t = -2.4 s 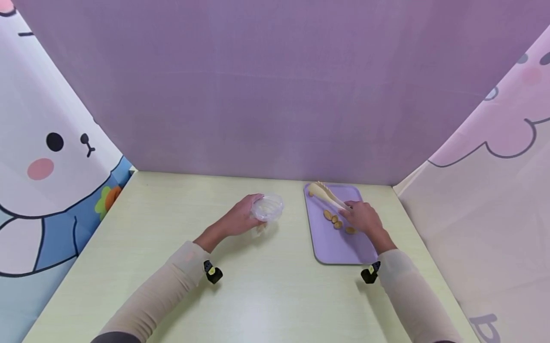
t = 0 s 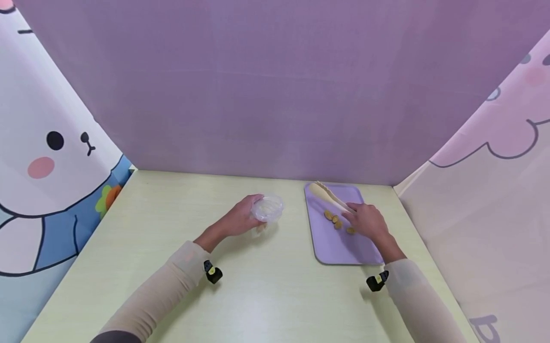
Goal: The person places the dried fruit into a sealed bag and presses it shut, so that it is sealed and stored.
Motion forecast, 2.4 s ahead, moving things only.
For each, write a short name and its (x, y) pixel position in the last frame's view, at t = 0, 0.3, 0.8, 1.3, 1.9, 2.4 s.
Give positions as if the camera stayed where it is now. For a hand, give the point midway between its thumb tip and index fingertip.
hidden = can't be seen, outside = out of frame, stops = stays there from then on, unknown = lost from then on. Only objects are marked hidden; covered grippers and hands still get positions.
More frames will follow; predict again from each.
cream plastic tongs: (331, 196) (326, 195) (316, 193) (311, 195) (303, 198) (301, 198)
right hand: (342, 208) (337, 208) (330, 207) (326, 214) (320, 210) (317, 210)

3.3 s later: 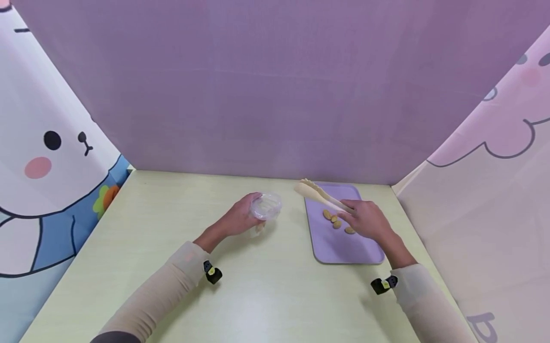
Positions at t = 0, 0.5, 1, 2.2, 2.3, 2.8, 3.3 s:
cream plastic tongs: (322, 195) (334, 201) (343, 208) (345, 214) (345, 213) (343, 209) (337, 205)
brown dried fruit piece: (327, 214) (327, 214) (327, 214) (326, 213) (325, 212) (322, 205) (316, 202)
right hand: (336, 210) (348, 214) (356, 220) (358, 223) (358, 223) (356, 221) (352, 219)

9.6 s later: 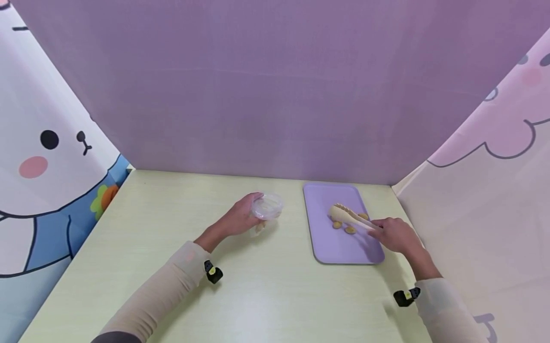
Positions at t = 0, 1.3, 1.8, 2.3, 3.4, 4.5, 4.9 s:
cream plastic tongs: (353, 217) (343, 205) (333, 199) (322, 199) (307, 199) (319, 200) (332, 203)
brown dried fruit piece: (333, 216) (321, 203) (309, 198) (296, 196) (279, 199) (277, 204) (277, 205)
right hand: (367, 229) (357, 217) (348, 212) (337, 211) (320, 212) (332, 215) (346, 215)

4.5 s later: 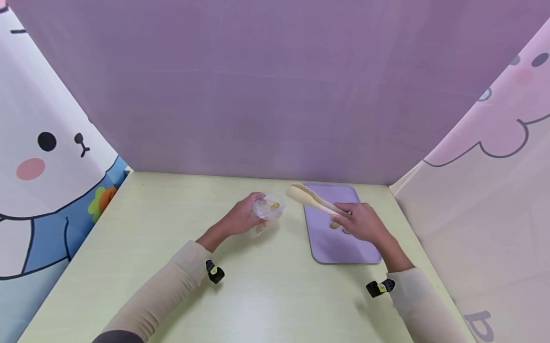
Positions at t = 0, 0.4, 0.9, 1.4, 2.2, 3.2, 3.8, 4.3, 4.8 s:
cream plastic tongs: (316, 200) (330, 203) (340, 209) (349, 217) (357, 225) (358, 229) (356, 225) (353, 220) (342, 213)
brown dried fruit piece: (334, 225) (334, 225) (334, 225) (334, 225) (334, 225) (333, 222) (332, 220) (328, 211) (316, 203)
right hand: (329, 215) (343, 215) (354, 221) (362, 226) (372, 237) (374, 240) (371, 238) (369, 232) (358, 224)

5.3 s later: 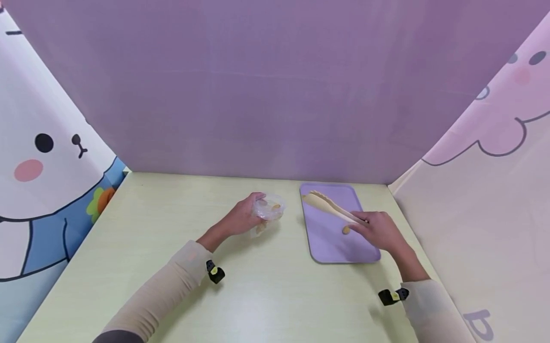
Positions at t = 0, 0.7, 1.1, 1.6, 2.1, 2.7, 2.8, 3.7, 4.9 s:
cream plastic tongs: (332, 208) (319, 204) (312, 203) (303, 204) (309, 206) (326, 208) (330, 209) (349, 219) (370, 232)
brown dried fruit piece: (304, 198) (290, 196) (281, 197) (272, 199) (271, 204) stops
right hand: (348, 220) (335, 217) (328, 217) (320, 216) (325, 217) (339, 224) (342, 225) (365, 232) (386, 244)

